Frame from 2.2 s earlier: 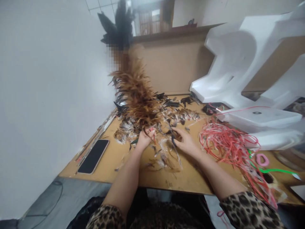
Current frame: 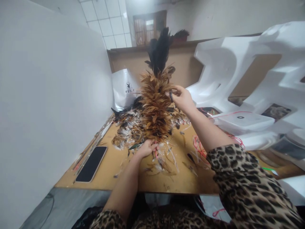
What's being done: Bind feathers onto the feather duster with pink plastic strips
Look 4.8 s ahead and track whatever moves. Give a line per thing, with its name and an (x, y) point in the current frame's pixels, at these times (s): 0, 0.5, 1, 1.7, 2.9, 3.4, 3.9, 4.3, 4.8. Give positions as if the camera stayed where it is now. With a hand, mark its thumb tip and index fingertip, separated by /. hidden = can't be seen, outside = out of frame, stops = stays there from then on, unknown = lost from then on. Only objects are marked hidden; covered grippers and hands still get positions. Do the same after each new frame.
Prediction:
brown and black feather duster: (156, 95) (156, 94) (160, 101) (165, 102) (168, 89) (121, 65) (115, 50) (125, 55) (144, 64)
black-handled scissors: (171, 95) (192, 85) (207, 61) (198, 50) (176, 125) (180, 129) (180, 130) (178, 131) (179, 133)
left hand: (159, 144)/(158, 150) (148, 139)/(149, 140) (142, 138)/(144, 137) (144, 136)/(145, 135) (149, 135)/(149, 134) (146, 118)/(147, 117) (143, 109)/(142, 107) (145, 113)/(142, 113) (147, 122)/(144, 123)
right hand: (166, 94)/(167, 88) (186, 90)/(189, 78) (200, 69)/(196, 57) (201, 54)/(201, 51) (173, 126)/(176, 117) (177, 130)/(179, 123) (176, 132)/(179, 124) (175, 132)/(178, 125) (179, 136)/(179, 132)

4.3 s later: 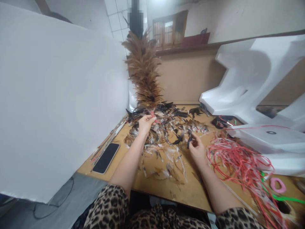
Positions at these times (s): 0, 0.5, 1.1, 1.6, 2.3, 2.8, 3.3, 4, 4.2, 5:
brown and black feather duster: (143, 64) (160, 71) (161, 81) (164, 83) (176, 89) (169, 93) (183, 93) (186, 93) (188, 94) (177, 94)
black-handled scissors: (190, 139) (191, 141) (190, 146) (194, 145) (196, 146) stops
left hand: (157, 117)/(154, 117) (158, 127)/(155, 127) (156, 131)/(154, 132) (158, 132)/(155, 133) (163, 138)/(163, 139) (165, 141)/(166, 141) (165, 141)/(167, 140) stops
right hand: (186, 140)/(190, 133) (191, 144)/(191, 140) (192, 149)/(192, 147) (197, 151)/(197, 150) (165, 137)/(165, 137) (166, 139)/(167, 143) (166, 140)/(164, 139) (169, 140)/(166, 139) (167, 140)/(165, 138) (172, 140)/(169, 142)

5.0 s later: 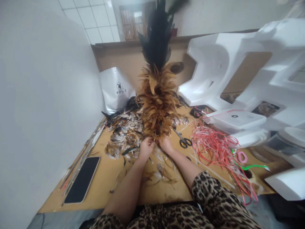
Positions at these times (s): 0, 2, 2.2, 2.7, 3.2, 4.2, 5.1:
brown and black feather duster: (158, 89) hidden (169, 94) (165, 101) (165, 105) (165, 104) (175, 96)
left hand: (154, 143)/(154, 140) (158, 147)/(160, 145) stops

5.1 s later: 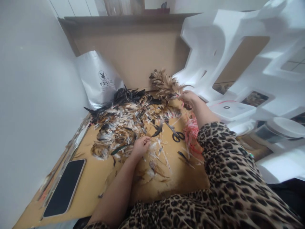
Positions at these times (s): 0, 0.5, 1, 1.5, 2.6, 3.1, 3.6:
brown and black feather duster: (167, 87) (172, 87) (172, 91) (171, 94) stops
right hand: (178, 99)/(179, 96) (182, 103)/(186, 100) unknown

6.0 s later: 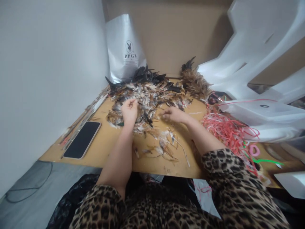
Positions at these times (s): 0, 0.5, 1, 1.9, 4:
bunch of pink plastic strips: (228, 133) (228, 133) (228, 133) (228, 133) (217, 140)
loose feather scraps: (163, 142) (156, 140) (147, 137) (147, 133) (147, 133)
left hand: (136, 101)/(137, 100) (135, 101)/(135, 100) (132, 100)/(133, 99) (144, 105)/(144, 104) (157, 115)/(156, 114)
right hand: (165, 117)/(161, 116) (159, 144)/(155, 134) (160, 143)/(153, 140) (147, 119)/(147, 119) (200, 116)/(198, 110)

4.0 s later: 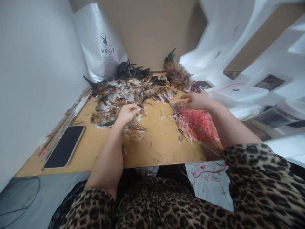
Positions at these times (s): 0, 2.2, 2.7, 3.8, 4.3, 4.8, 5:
small brown feather: hidden hidden hidden (129, 110) (136, 105) (138, 106) (138, 107)
left hand: (141, 110)/(141, 110) (143, 116)/(144, 117) (143, 114)/(144, 115) (121, 98)/(122, 99) (129, 104)/(133, 102) unknown
right hand: (183, 106)/(181, 100) (178, 104)/(181, 103) (172, 119)/(171, 119) (131, 112)/(130, 112) (143, 107)/(141, 108) stops

